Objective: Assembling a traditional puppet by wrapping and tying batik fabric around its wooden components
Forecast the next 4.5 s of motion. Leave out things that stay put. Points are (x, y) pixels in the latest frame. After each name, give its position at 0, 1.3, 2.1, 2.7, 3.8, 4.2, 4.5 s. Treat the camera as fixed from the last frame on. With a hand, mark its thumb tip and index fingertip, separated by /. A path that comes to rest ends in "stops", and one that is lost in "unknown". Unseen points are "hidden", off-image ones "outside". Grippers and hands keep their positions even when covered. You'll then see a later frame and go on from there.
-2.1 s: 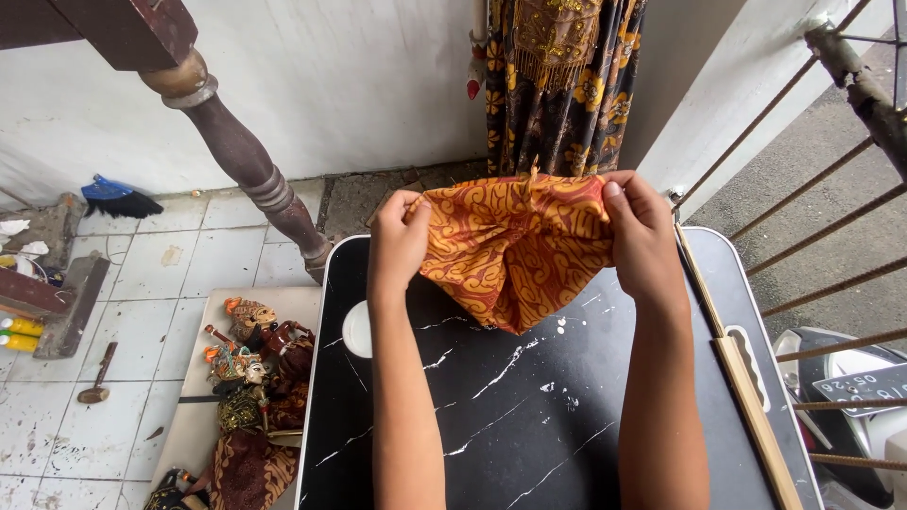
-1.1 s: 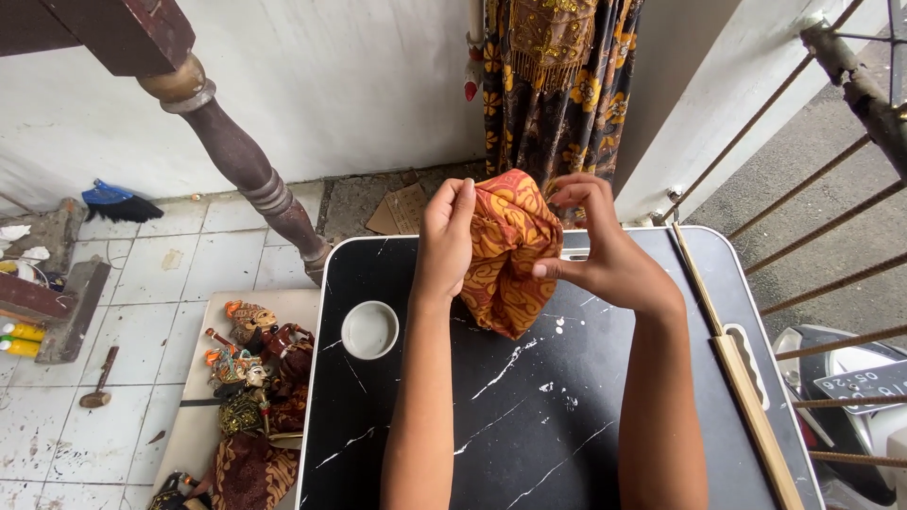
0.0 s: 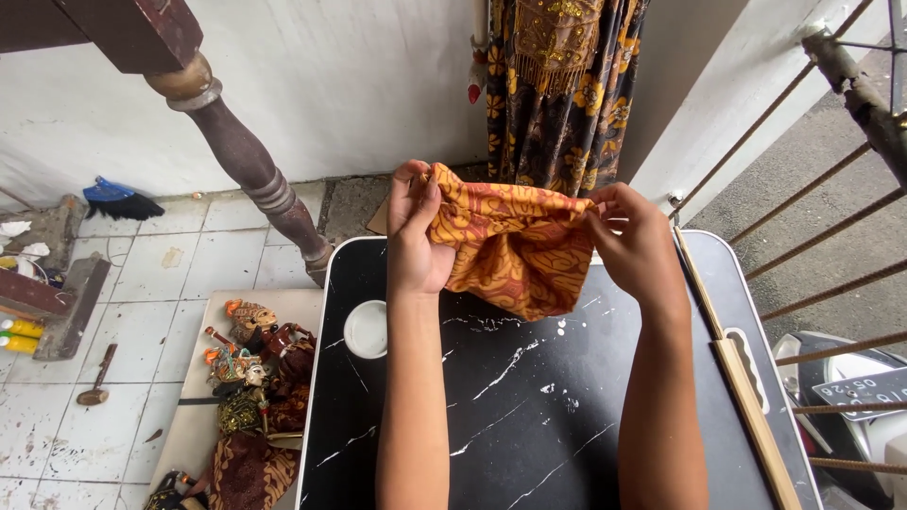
orange patterned batik fabric: (516, 244) (517, 240) (540, 277) (523, 243) (527, 248) (514, 237) (531, 238)
left hand: (434, 186)/(422, 173) (445, 185)/(450, 190) (533, 247)/(530, 217) (459, 181)/(467, 177) (480, 188)/(489, 211) (464, 180)/(478, 183) (462, 195)/(474, 201)
right hand: (583, 215)/(585, 204) (615, 192)/(600, 178) (575, 188)/(558, 191) (572, 197)/(561, 190) (553, 196)/(591, 167) (559, 213)/(554, 194) (594, 190)/(585, 167)

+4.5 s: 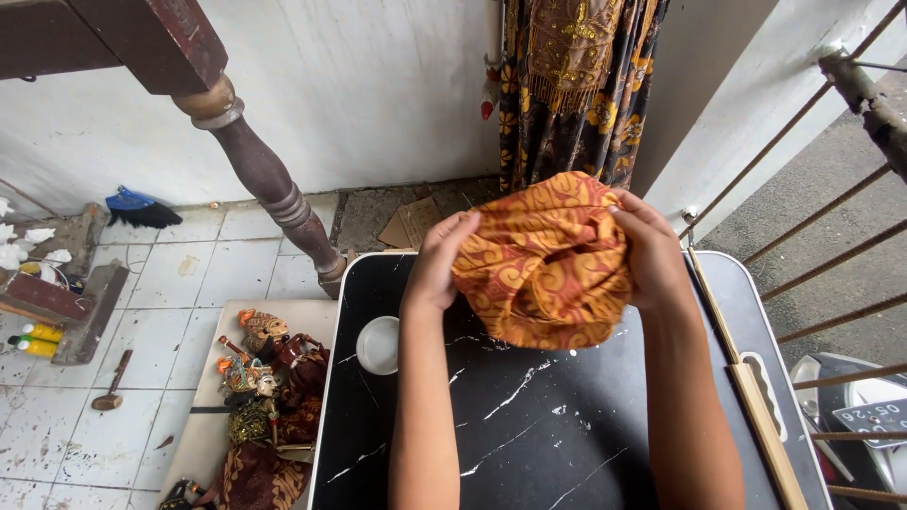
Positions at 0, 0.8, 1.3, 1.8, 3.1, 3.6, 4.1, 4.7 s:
orange patterned batik fabric: (544, 261) (536, 282) (543, 294) (583, 305) (553, 272) (567, 274) (537, 250) (539, 247)
left hand: (477, 217)/(488, 223) (492, 218)/(495, 214) (497, 228)/(500, 205) (574, 290)/(570, 222) (467, 233)/(486, 222) (557, 294)/(547, 232) (471, 207)/(480, 201) (470, 211)/(478, 202)
right hand: (608, 214)/(599, 192) (529, 261)/(570, 197) (602, 235)/(596, 191) (605, 247)/(589, 199) (591, 206)/(579, 245) (581, 212)/(570, 234) (583, 241)/(579, 210) (605, 227)/(590, 199)

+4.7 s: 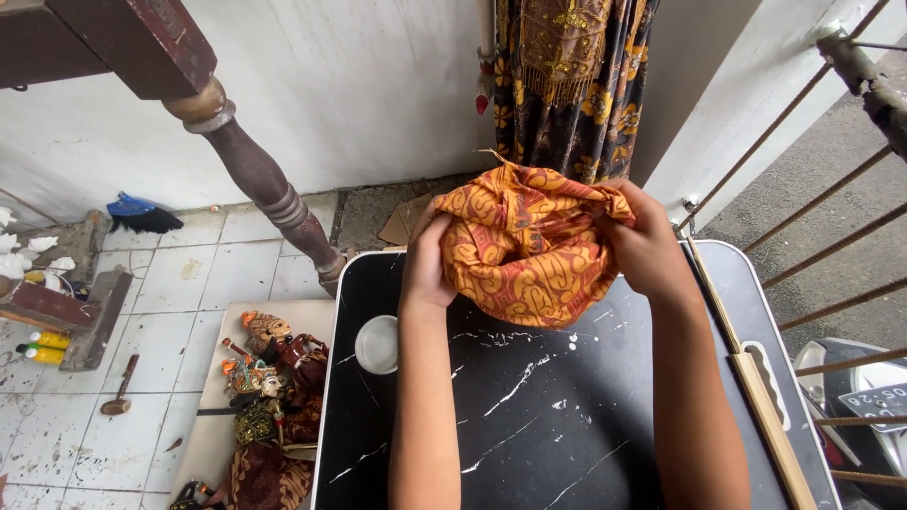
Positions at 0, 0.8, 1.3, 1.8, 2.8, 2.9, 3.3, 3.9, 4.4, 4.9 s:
orange patterned batik fabric: (530, 244) (547, 287) (518, 247) (553, 251) (545, 267) (542, 267) (565, 270) (521, 245) (527, 266) (524, 280)
left hand: (458, 210)/(467, 200) (525, 237)/(525, 225) (458, 204)/(465, 197) (474, 217)/(469, 187) (493, 218)/(493, 192) (483, 219)/(488, 194) (522, 230)/(501, 192) (485, 213)/(493, 195) (472, 219)/(483, 197) (470, 226)/(492, 198)
right hand: (596, 220)/(580, 193) (558, 216)/(564, 185) (563, 228)/(547, 203) (604, 219)/(588, 198) (582, 229)/(577, 192) (586, 232)/(579, 193) (597, 233)/(582, 184) (526, 260)/(555, 183) (580, 233)/(564, 217) (536, 288)/(525, 235)

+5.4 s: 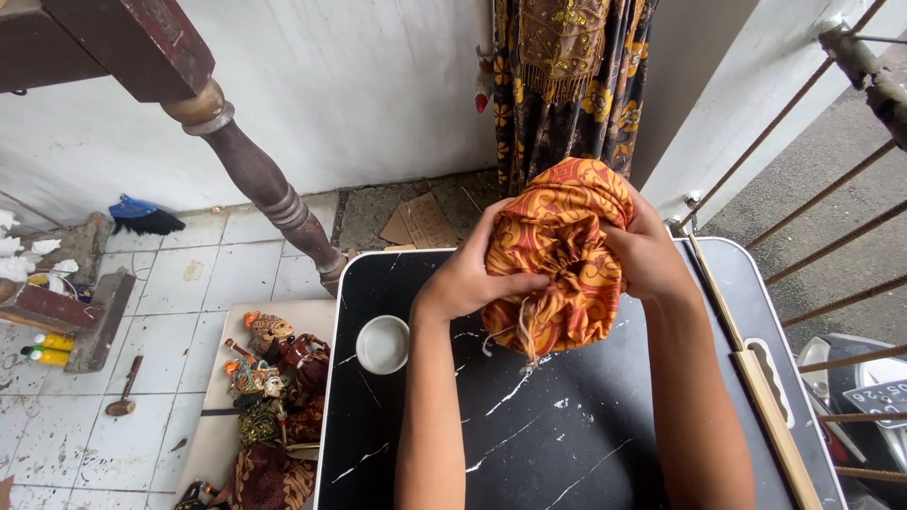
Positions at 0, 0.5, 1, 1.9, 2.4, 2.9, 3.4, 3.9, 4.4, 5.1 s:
left hand: (549, 292)/(527, 202) (496, 235)/(494, 187) (524, 248)/(507, 184) (550, 260)/(535, 211) (528, 240)/(528, 223) (537, 250)/(530, 226) (526, 227)/(526, 214) (496, 209)/(506, 207) (506, 215)/(517, 214) (508, 229)/(522, 214)
right hand: (588, 230)/(587, 170) (560, 278)/(585, 155) (583, 229)/(601, 158) (576, 238)/(586, 194) (569, 254)/(563, 221) (562, 257)/(566, 210) (574, 262)/(586, 205) (541, 279)/(563, 187) (560, 252)/(561, 212) (538, 261)/(564, 207)

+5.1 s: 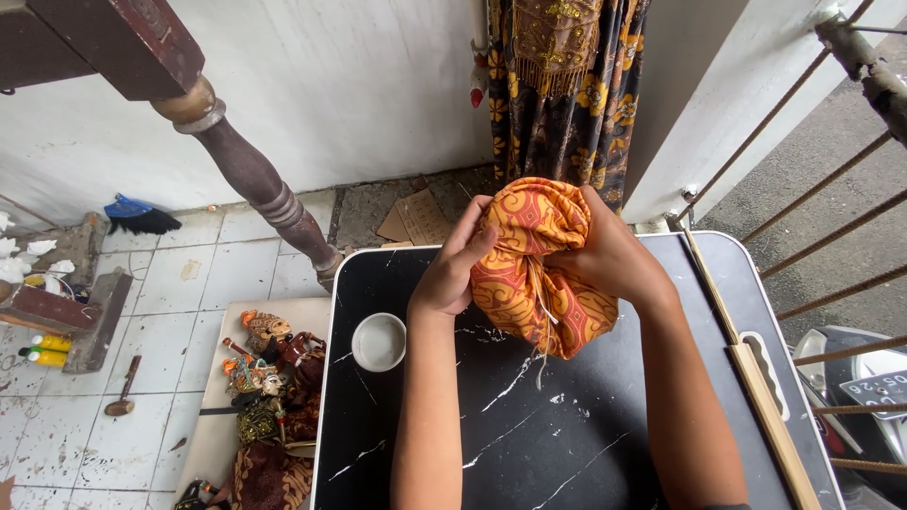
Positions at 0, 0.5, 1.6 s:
orange patterned batik fabric: (539, 266) (549, 283) (541, 272)
left hand: (499, 226)/(514, 210) (498, 219)/(530, 221) (509, 241)/(524, 245)
right hand: (530, 258)/(556, 203) (568, 275)/(549, 223) (572, 275)/(552, 214)

